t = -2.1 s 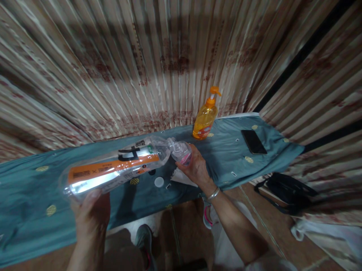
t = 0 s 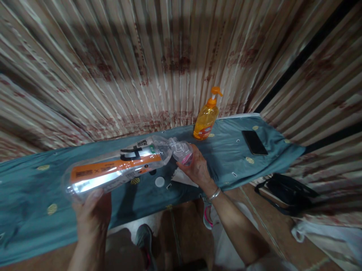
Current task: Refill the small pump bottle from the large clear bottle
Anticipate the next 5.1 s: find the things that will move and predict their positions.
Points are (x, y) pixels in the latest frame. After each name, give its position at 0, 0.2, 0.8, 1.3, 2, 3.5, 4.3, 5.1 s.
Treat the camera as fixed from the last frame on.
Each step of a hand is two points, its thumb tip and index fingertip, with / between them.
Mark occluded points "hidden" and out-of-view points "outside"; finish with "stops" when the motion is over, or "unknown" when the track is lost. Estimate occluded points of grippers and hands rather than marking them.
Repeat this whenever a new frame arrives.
large clear bottle with orange and silver label: (117, 167) (117, 168) (123, 165) (126, 166) (128, 166) (131, 166) stops
left hand: (111, 181)/(92, 164) (110, 181)/(92, 167) (109, 184)/(93, 169) (111, 185)/(96, 170) (113, 185)/(96, 166) (119, 184)/(99, 166) stops

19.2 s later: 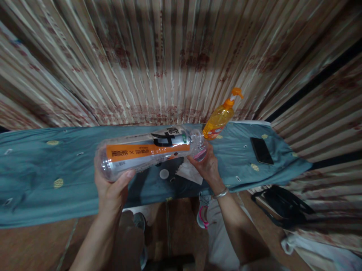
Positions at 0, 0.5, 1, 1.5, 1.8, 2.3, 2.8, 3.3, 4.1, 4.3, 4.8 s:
left hand: (135, 168)/(114, 146) (137, 169)/(111, 146) (137, 169)/(112, 145) (136, 167)/(111, 144) (135, 167)/(111, 145) (137, 168)/(112, 145) (135, 167)/(111, 145) (136, 168)/(114, 146) (134, 166)/(114, 148) (135, 167)/(113, 147) (135, 167)/(119, 151)

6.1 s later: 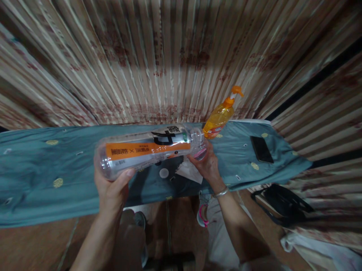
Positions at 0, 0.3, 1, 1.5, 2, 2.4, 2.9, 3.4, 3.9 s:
left hand: (136, 168)/(112, 143) (135, 167)/(113, 143) (136, 167)/(115, 143) (136, 166)/(113, 143) (136, 167)/(113, 143) (135, 167)/(114, 144) (133, 164)/(116, 144) (128, 163)/(117, 147) (125, 161)/(112, 143)

